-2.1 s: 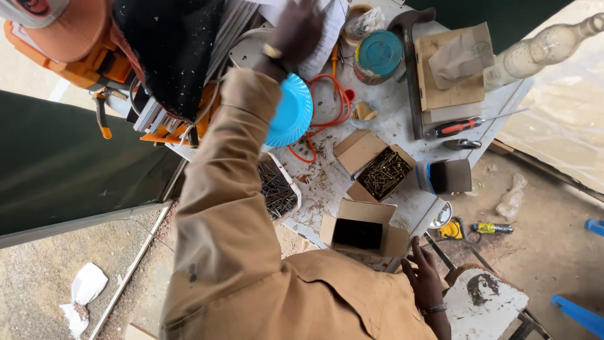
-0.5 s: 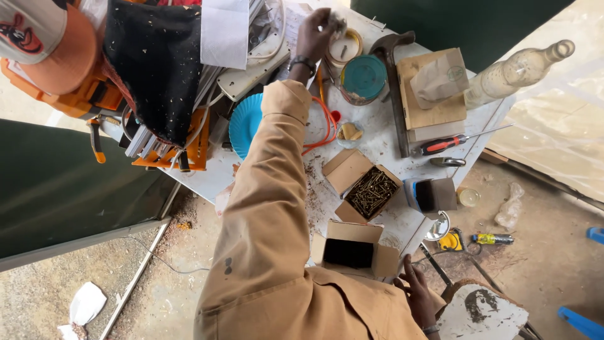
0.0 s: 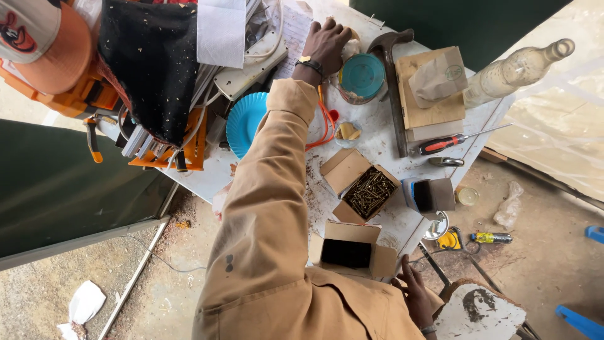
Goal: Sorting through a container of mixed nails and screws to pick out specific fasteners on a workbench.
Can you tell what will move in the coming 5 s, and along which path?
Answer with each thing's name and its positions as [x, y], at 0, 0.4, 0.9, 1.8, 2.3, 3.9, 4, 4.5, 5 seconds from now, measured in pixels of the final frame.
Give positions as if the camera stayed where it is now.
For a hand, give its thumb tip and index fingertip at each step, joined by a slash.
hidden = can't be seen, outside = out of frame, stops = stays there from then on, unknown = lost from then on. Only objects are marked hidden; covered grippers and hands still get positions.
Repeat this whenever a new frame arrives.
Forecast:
blue plastic plate: [253, 125] [253, 125] [253, 125] [253, 125] [253, 125] [261, 129] [262, 128] [193, 86] [176, 90]
small clear plastic bag of fasteners: [350, 45] [330, 24] [322, 31] hidden hidden [354, 68] stops
left hand: [339, 49]/[347, 36] [331, 18]/[333, 19] [321, 6]/[328, 16] [377, 104]/[373, 49] unknown

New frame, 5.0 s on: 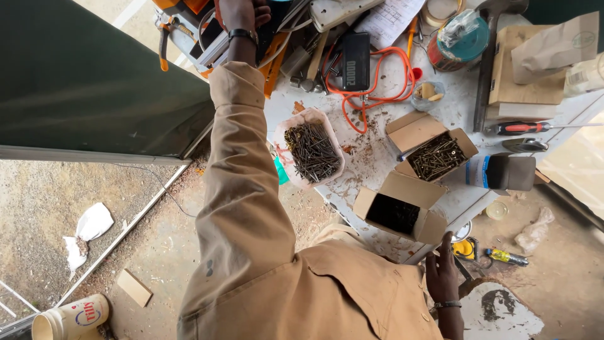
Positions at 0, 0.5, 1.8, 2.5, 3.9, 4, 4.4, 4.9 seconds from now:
blue plastic plate: [281, 1] hidden outside stops
black power bank: [356, 61] [354, 51] [374, 52] outside [387, 4] stops
orange cable: [379, 90] [379, 90] [384, 95] [387, 91] [372, 67] stops
left hand: outside [385, 101]/[367, 49] [373, 69]/[364, 56] outside [301, 79]/[309, 78] [299, 74]/[298, 79] [319, 74]/[317, 73] [328, 49]/[330, 53]
right hand: [431, 254]/[451, 231] [430, 255]/[451, 233] [427, 253]/[449, 232] [414, 255]/[440, 247] [406, 242]/[436, 240] [407, 242]/[435, 238] stops

